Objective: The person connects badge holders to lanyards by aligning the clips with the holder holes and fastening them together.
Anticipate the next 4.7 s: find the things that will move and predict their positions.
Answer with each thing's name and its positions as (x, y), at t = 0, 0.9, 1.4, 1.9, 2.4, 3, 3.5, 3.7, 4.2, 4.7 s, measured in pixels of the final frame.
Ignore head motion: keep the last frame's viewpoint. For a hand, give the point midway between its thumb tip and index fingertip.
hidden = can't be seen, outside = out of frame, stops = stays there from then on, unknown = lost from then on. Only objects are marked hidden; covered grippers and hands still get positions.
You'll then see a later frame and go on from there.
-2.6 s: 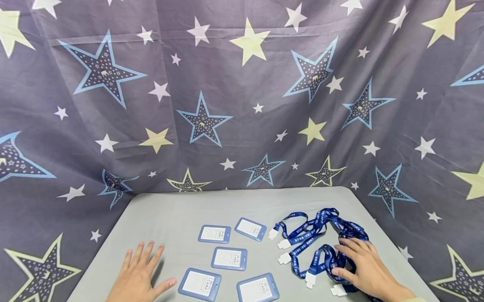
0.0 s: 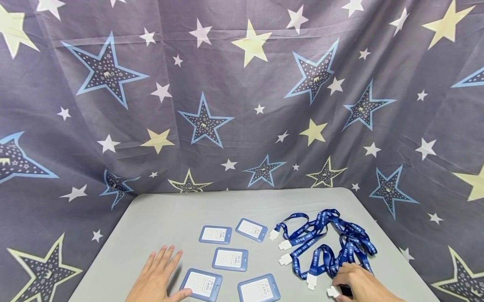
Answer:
left hand: (181, 268) (192, 273) (199, 276) (206, 276) (211, 278) (219, 282) (225, 285) (227, 285) (234, 286) (239, 289)
right hand: (326, 291) (322, 289) (319, 288) (316, 290) (314, 289) (313, 290) (312, 291) (311, 291) stops

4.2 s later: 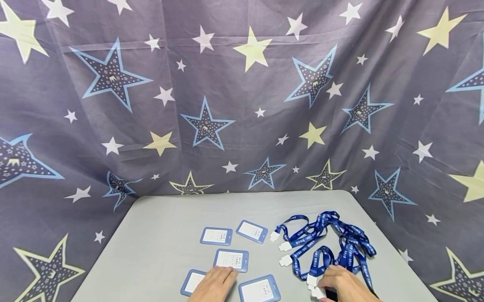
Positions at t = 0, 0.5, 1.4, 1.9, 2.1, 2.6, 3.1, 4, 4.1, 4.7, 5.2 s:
left hand: (235, 287) (240, 289) (246, 291) (246, 291) (246, 291) (245, 293) (246, 295) stops
right hand: (309, 291) (308, 292) (307, 292) (306, 295) (305, 295) (304, 296) (302, 297) (296, 298) (296, 298) (292, 298) (288, 298)

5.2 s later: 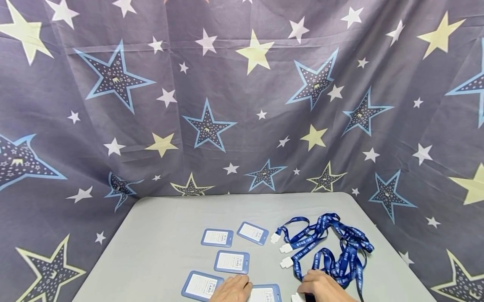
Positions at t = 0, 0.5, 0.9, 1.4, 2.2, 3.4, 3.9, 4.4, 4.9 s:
right hand: (289, 300) (286, 300) (285, 300) (283, 300) (279, 301) stops

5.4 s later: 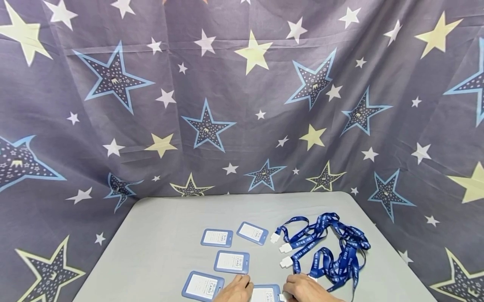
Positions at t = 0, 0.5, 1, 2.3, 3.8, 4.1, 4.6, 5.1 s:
left hand: (251, 297) (251, 297) (251, 297) (251, 297) (251, 295) (250, 294) (246, 293) (241, 291)
right hand: (278, 298) (277, 299) (278, 300) (275, 301) (275, 299) (275, 298) (278, 291) (281, 289)

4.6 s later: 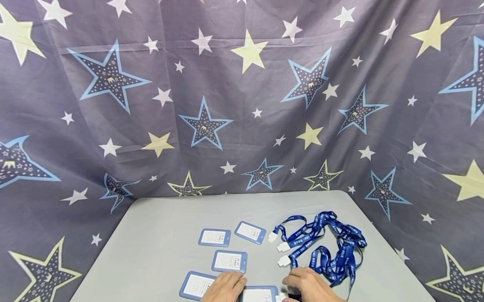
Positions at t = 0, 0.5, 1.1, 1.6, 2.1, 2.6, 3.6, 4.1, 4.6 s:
blue badge holder: (199, 286) (199, 286) (199, 286) (199, 286) (199, 286) (199, 286) (209, 285) (209, 289) (207, 288)
left hand: (244, 292) (239, 291) (232, 288) (225, 289) (221, 289) (220, 289) (216, 289) (214, 291) (212, 288)
right hand: (276, 290) (279, 287) (284, 283) (293, 279) (302, 276) (303, 277) (301, 280) (300, 281) (294, 277)

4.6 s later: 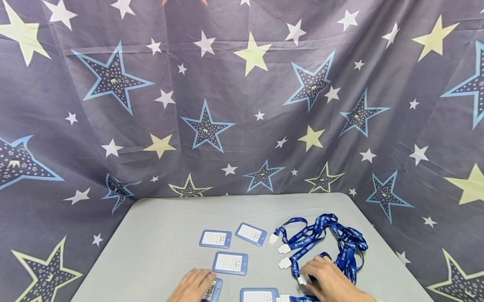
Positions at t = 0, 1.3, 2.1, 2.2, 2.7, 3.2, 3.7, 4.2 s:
blue lanyard with white clip: (325, 256) (325, 261) (325, 262) (325, 262) (324, 263) stops
left hand: (213, 290) (202, 288) (201, 289) (201, 289) (201, 291) (203, 293) stops
right hand: (295, 279) (287, 278) (282, 276) (281, 276) (280, 275) (278, 275) (275, 273) (272, 274)

